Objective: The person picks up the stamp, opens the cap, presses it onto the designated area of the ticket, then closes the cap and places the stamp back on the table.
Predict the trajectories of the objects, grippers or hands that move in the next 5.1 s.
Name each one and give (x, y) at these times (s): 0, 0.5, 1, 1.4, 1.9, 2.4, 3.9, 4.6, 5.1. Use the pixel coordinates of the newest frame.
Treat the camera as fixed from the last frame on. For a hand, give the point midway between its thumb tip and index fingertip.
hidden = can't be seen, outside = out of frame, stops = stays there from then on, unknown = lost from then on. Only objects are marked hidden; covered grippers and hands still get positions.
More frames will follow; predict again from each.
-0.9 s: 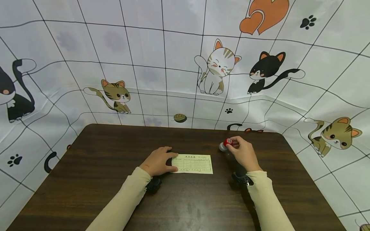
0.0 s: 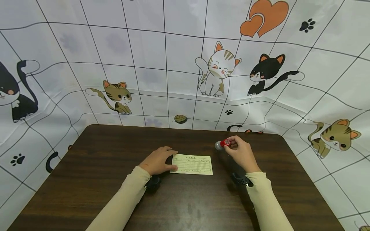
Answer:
red and gray stamp: (223, 144) (221, 144) (218, 145) (214, 145) (207, 146) (201, 148) (196, 152) stops
translucent round stamp cap: (218, 146) (216, 146) (212, 146) (207, 146) (199, 146) (193, 149) (186, 151) stops
left hand: (176, 159) (179, 156) (179, 152) (180, 151) (180, 150) (183, 151) (186, 152) stops
right hand: (223, 144) (222, 144) (219, 144) (215, 145) (208, 146) (203, 149) (197, 152) stops

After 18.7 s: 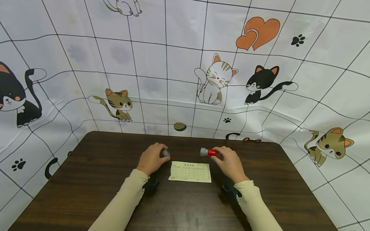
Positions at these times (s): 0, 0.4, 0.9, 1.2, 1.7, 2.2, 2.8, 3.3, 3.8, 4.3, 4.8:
left hand: (167, 153) (164, 153) (163, 154) (160, 153) (158, 152) (162, 149) (179, 167) stops

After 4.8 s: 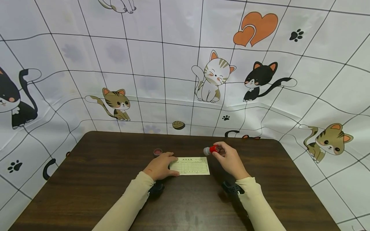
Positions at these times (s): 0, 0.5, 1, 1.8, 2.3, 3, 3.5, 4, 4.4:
red and gray stamp: (211, 150) (209, 151) (204, 156) (202, 163) (202, 164) stops
right hand: (211, 149) (208, 149) (202, 153) (198, 160) (198, 163) stops

